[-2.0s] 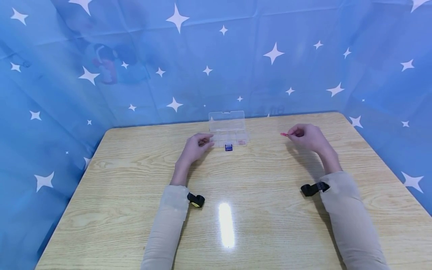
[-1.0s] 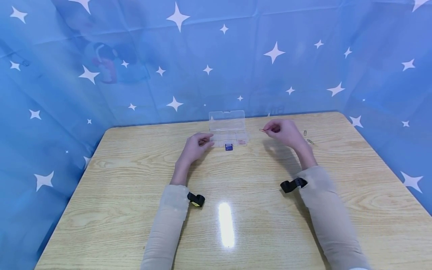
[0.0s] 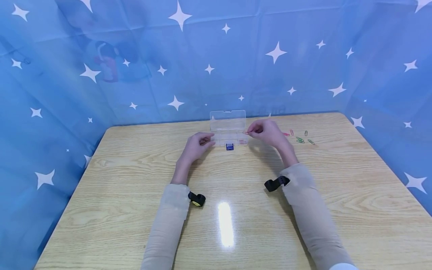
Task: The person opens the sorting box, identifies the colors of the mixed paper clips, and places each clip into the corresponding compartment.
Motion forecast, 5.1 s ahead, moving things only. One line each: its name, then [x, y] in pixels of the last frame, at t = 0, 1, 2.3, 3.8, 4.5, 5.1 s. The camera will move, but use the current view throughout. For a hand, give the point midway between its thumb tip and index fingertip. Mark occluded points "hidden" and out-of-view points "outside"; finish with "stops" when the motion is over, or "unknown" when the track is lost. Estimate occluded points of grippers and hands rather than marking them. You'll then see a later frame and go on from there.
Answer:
right hand: [255, 134] [251, 138] [266, 132] [294, 134] stops

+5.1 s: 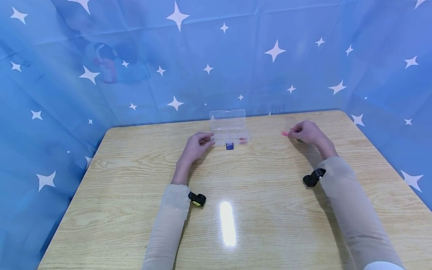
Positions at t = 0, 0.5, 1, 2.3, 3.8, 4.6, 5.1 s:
pink paper clip: [285, 133] [285, 133] [283, 132] [257, 129] [236, 136] stops
right hand: [295, 135] [296, 134] [291, 132] [267, 128] [244, 134] [245, 133] [256, 127]

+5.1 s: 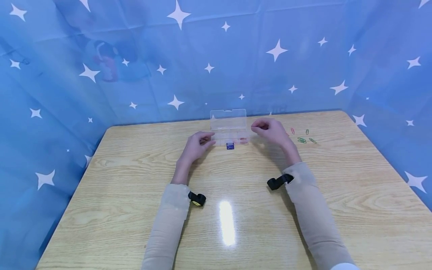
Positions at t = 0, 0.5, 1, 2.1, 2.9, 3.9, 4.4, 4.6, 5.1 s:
pink paper clip: hidden hidden hidden [285, 134] [281, 132] [262, 128] [247, 129] [242, 131] [236, 134]
right hand: [257, 127] [273, 124] [286, 126] [293, 135] [289, 134] [270, 129] [255, 131] [249, 132] [244, 135]

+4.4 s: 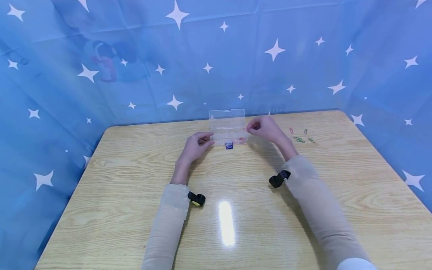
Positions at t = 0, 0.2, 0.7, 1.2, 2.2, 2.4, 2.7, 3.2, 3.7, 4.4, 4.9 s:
pink paper clip: [246, 129] [240, 131] [235, 133] [234, 136] stops
right hand: [253, 130] [248, 132] [243, 134] [242, 134] [252, 131] [256, 130] [263, 129] [277, 129] [292, 126] [298, 132] [300, 132]

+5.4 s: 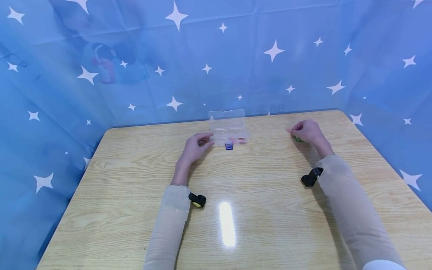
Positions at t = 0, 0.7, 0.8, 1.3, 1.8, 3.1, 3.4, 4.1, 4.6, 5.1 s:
pink paper clip: [288, 130] [275, 126] [271, 125] [255, 127] [242, 130] [235, 138] stops
right hand: [297, 132] [283, 127] [280, 127] [264, 128] [250, 132] [243, 135] [246, 133] [263, 131] [276, 131] [290, 132]

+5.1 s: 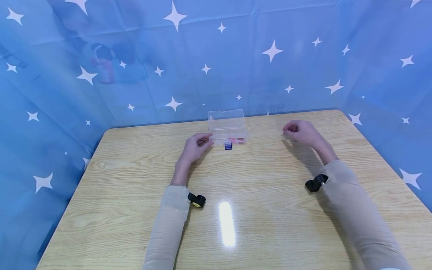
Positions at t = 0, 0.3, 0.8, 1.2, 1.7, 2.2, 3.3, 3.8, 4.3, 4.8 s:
green paper clip: [299, 141] [299, 141] [299, 141] [300, 141] [299, 141] [295, 137] [267, 129] [252, 128] [241, 129] [240, 130]
right hand: [289, 131] [295, 134] [306, 137] [309, 140] [310, 142] [303, 138] [276, 130] [261, 128] [251, 129] [249, 130]

